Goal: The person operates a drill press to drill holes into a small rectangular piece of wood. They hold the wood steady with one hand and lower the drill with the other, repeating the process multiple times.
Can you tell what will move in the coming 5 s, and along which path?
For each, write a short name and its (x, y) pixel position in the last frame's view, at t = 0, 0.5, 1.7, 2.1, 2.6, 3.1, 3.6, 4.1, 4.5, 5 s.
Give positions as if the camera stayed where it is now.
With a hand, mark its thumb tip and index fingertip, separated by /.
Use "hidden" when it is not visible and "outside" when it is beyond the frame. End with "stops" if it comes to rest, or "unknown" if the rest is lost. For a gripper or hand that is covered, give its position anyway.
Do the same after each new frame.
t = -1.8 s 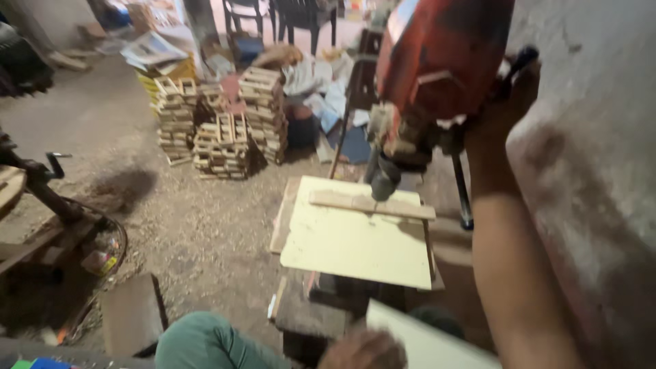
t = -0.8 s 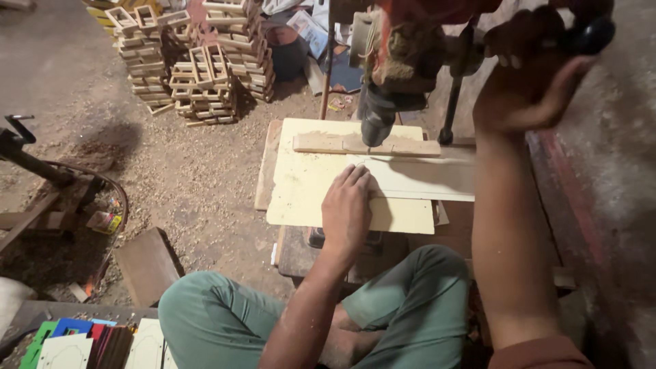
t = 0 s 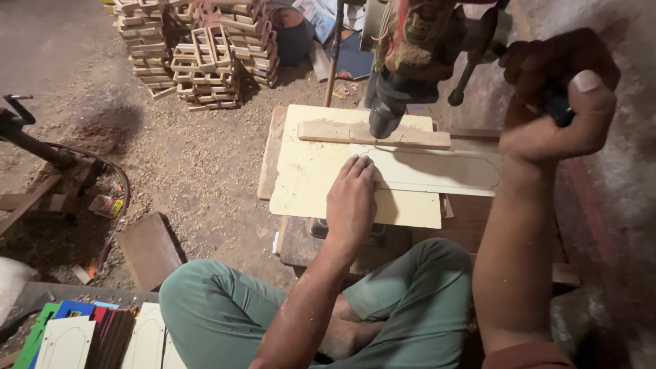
cream rectangular panel with printed outline: (427, 171) (427, 171) (338, 170) (318, 166) (320, 165) (320, 163) (321, 163) (320, 164) (321, 160) (434, 214)
black drill press feed handle: (502, 49) (499, 58) (523, 41) (518, 46) (514, 50) (507, 55) (503, 62) (518, 15) (516, 6) (523, 10)
left hand: (370, 180)/(371, 164) (369, 179)/(371, 164) (396, 208)/(378, 175) (394, 213)/(355, 170) (397, 220)/(374, 175) (396, 216)/(373, 173) (396, 217)/(374, 174) (380, 193)/(383, 180) (389, 170)/(407, 161) (363, 171)/(349, 176)
right hand: (588, 82)/(537, 72) (546, 121)/(530, 109) (621, 38)/(548, 52) (610, 54)/(548, 68) (600, 65)/(541, 66) (566, 106)/(537, 97) (537, 135)/(524, 116) outside outside outside

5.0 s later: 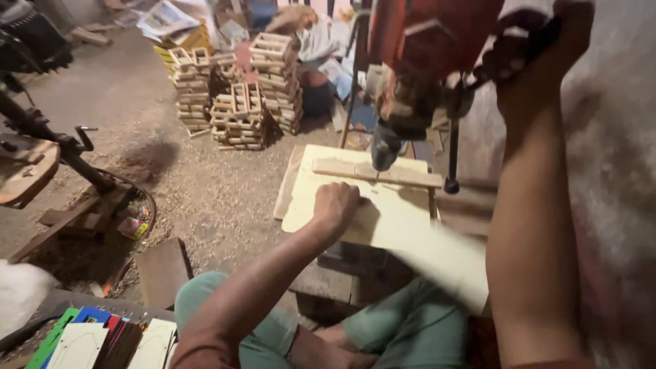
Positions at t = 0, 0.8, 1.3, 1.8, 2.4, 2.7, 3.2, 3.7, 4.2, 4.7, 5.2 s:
cream rectangular panel with printed outline: (425, 246) (413, 203) (418, 203) (417, 203) (418, 203) (417, 203) (410, 205) (412, 208) (342, 197) stops
black drill press feed handle: (480, 83) (473, 84) (471, 102) (466, 108) (462, 114) (461, 117) (456, 121) (465, 112) (470, 112) (473, 114) (476, 110)
left hand: (363, 203)/(351, 206) (385, 254)/(369, 221) (389, 262)/(373, 221) (390, 265)/(374, 221) (389, 264)/(375, 221) (389, 264)/(375, 222) (398, 274)/(387, 229) (442, 270)/(422, 221) (373, 249)/(346, 210) (377, 254)/(355, 212) (401, 268)/(388, 219)
right hand: (581, 7)/(513, 45) (573, 71)/(515, 85) (556, 102)/(505, 105) (529, 122)/(492, 123) (502, 155)/(488, 147) (492, 168)/(476, 158) (479, 169)/(470, 158) (523, 125)/(501, 113) (533, 116)/(497, 121) (530, 122)/(493, 119) (533, 123)/(496, 121)

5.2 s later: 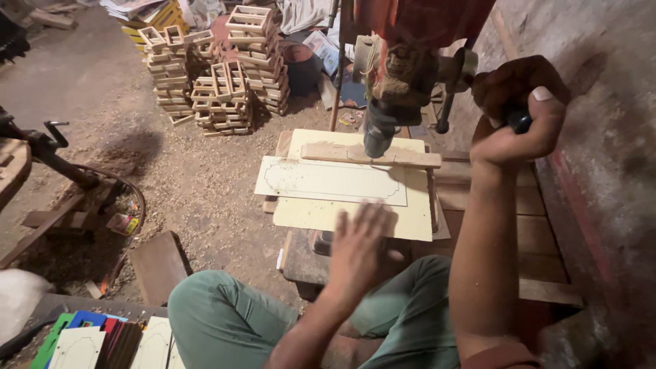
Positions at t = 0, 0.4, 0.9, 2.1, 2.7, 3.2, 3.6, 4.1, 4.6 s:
cream rectangular panel with printed outline: (331, 181) (313, 180) (317, 181) (316, 180) (324, 208) outside stops
black drill press feed handle: (478, 80) (474, 82) (472, 83) (467, 96) (480, 54) (466, 62) (470, 61) (476, 58) (476, 58)
left hand: (399, 253)/(384, 203) (391, 247)/(372, 203) (389, 244)/(376, 202) (375, 236)/(374, 200) (367, 258)/(361, 230) (136, 314)/(128, 299) (173, 322)/(161, 319) (158, 324)/(160, 316) (188, 303)/(182, 293)
right hand: (542, 91)/(499, 91) (540, 94)/(497, 92) (534, 99)/(492, 96) (490, 151)/(478, 137) outside (359, 198)/(347, 203) (410, 209)/(403, 212) (442, 214)/(443, 218) (434, 207)/(434, 207)

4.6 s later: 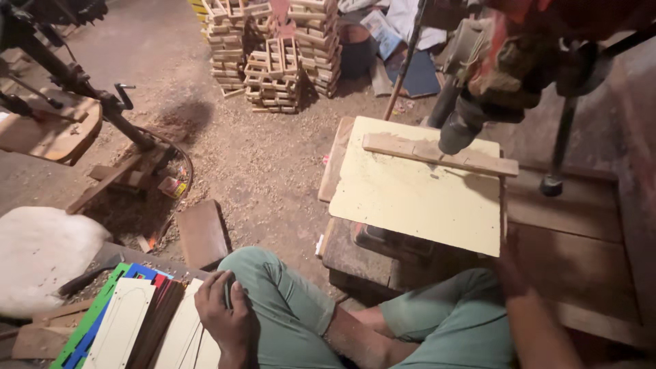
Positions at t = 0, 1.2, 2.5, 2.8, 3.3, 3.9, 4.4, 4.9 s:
cream rectangular panel with printed outline: hidden hidden (476, 328) (502, 301) (539, 228) (445, 196) (495, 205) (498, 201)
black drill press feed handle: (607, 53) (607, 53) (607, 53) (607, 53) (607, 53) (607, 53) (617, 45) (605, 76)
left hand: (235, 283)/(229, 273) (242, 284)/(236, 278) (438, 292)/(423, 268) (434, 249)/(463, 229) (510, 248)/(475, 185) (399, 205)/(403, 183) (435, 213)/(438, 193) (441, 209)/(438, 191)
right hand: (493, 216)/(492, 216) (469, 226)/(482, 214) outside/(523, 337) (580, 329)/(543, 291) (571, 330)/(552, 309) (589, 318)/(571, 305) outside outside

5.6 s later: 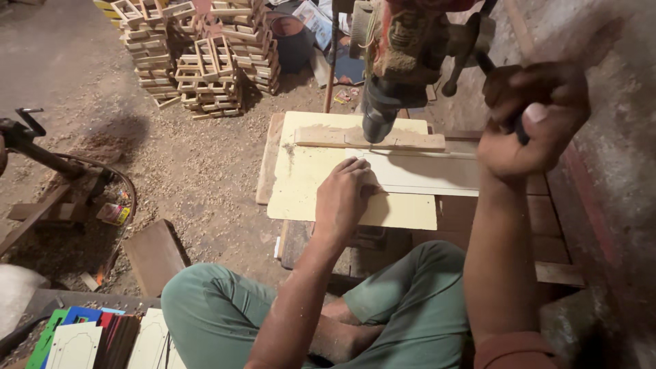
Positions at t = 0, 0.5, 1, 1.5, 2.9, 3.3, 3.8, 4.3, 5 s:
cream rectangular panel with printed outline: (422, 173) (431, 174) (404, 172) (314, 170) (314, 168) (314, 173) (425, 218) (417, 192) (428, 176)
black drill press feed handle: (485, 64) (481, 73) (488, 43) (485, 50) (479, 72) (488, 24) (489, 17) (488, 25) (493, 34)
left hand: (375, 188)/(369, 171) (375, 188)/(370, 173) (355, 185)/(341, 178) (363, 195)/(365, 178) (364, 187)/(364, 173) (364, 196)/(365, 181) (364, 165)/(349, 171) (360, 224)/(356, 206) (400, 243)/(384, 199)
right hand: (538, 109)/(530, 90) (504, 132)/(506, 114) (594, 18)/(542, 20) (580, 44)/(531, 52) (515, 126)/(502, 114) outside outside outside outside/(567, 9)

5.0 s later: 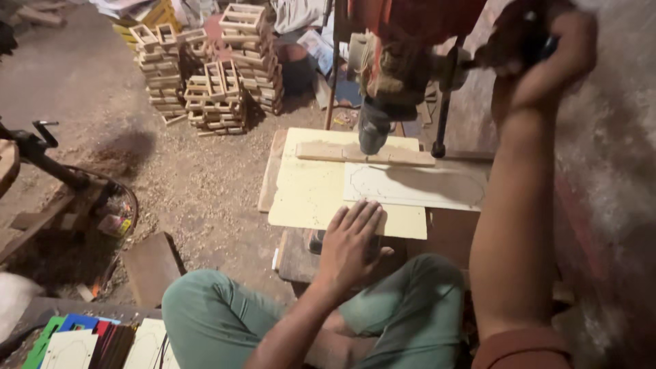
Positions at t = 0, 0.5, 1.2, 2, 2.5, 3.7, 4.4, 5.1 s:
cream rectangular panel with printed outline: (416, 187) (412, 186) (413, 186) (413, 186) (329, 183) (312, 181) (313, 178) (318, 186)
black drill press feed handle: (472, 65) (466, 77) (461, 93) (459, 91) (465, 82) (462, 87) (464, 95) (480, 55)
left hand: (390, 248)/(377, 207) (386, 239)/(373, 207) (380, 235)/(374, 205) (439, 250)/(428, 202) (360, 229)/(337, 194) (343, 235)/(339, 196) (349, 232)/(340, 194) (340, 233)/(336, 199)
right hand: (571, 11)/(522, 48) (531, 81)/(498, 86) (487, 142)/(474, 129) (504, 126)/(490, 116) (529, 86)/(496, 82) (515, 105)/(487, 106) (483, 143)/(475, 135) (470, 192)/(467, 190)

